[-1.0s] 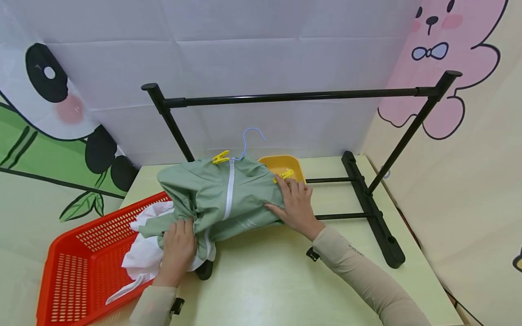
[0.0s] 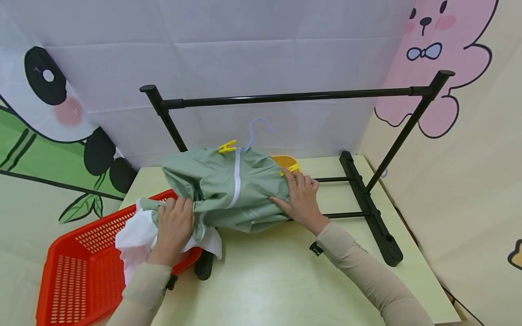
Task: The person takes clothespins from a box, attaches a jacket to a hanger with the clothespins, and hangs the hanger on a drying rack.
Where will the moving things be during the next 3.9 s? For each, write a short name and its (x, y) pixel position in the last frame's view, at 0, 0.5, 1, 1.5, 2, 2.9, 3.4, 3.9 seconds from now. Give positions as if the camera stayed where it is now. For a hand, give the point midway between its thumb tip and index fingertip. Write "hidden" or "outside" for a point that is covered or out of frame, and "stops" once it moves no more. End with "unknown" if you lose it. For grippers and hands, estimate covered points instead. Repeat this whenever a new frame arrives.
green and white jacket pinned to a blue hanger: (225, 192) (235, 187) (242, 182) (248, 180) (259, 179) (281, 173) (297, 171) (312, 167)
left hand: (184, 205) (191, 197) (200, 189) (208, 183) (223, 174) (249, 162) (268, 156) (284, 150)
right hand: (270, 184) (280, 179) (286, 173) (290, 172) (297, 170) (316, 168) (330, 166) (345, 164)

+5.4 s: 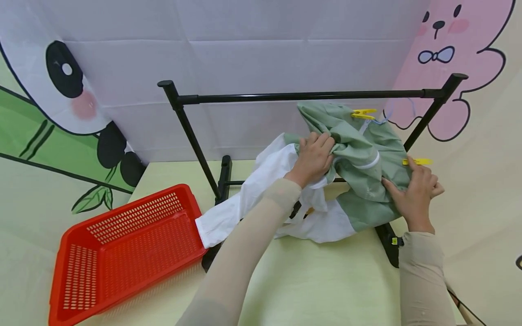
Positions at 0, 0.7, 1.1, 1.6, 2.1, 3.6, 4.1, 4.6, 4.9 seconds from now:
green and white jacket pinned to a blue hanger: (352, 166) (353, 171) (342, 175) (336, 179) (332, 181) (329, 192) (326, 195) (322, 198) (320, 200)
left hand: (324, 149) (322, 158) (313, 167) (307, 172) (301, 175) (291, 156) (288, 153) (289, 157) (287, 160)
right hand: (388, 168) (389, 173) (382, 175) (377, 178) (375, 181) (371, 188) (367, 191) (362, 193) (360, 194)

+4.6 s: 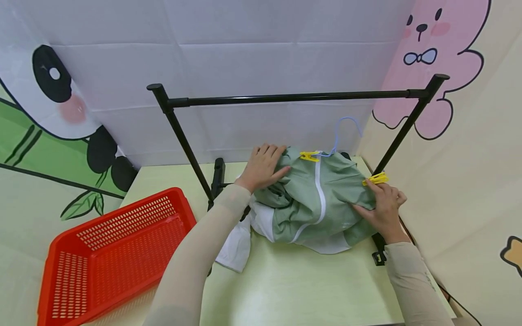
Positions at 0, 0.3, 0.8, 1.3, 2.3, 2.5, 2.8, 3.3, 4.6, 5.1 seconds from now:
green and white jacket pinned to a blue hanger: (313, 197) (312, 199) (310, 201) (307, 203) (305, 203) (305, 203) (305, 203) (303, 199) (300, 192) (297, 191)
left hand: (280, 158) (279, 161) (274, 167) (268, 170) (266, 171) (265, 171) (263, 171) (258, 171) (248, 167) (245, 165)
right hand: (352, 192) (350, 193) (347, 194) (343, 194) (342, 191) (341, 192) (345, 189) (358, 181) (382, 158) (386, 154)

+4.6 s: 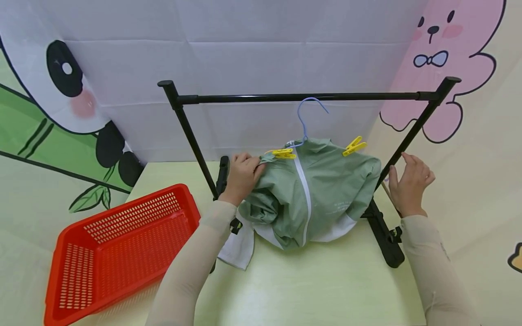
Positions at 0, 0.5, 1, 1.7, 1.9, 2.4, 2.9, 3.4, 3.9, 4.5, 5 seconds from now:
green and white jacket pinned to a blue hanger: (306, 192) (304, 190) (301, 187) (299, 183) (298, 182) (296, 180) (296, 180) (295, 181) (293, 182) stops
left hand: (255, 166) (251, 163) (248, 162) (244, 159) (242, 159) (241, 157) (241, 157) (242, 159) (241, 162) stops

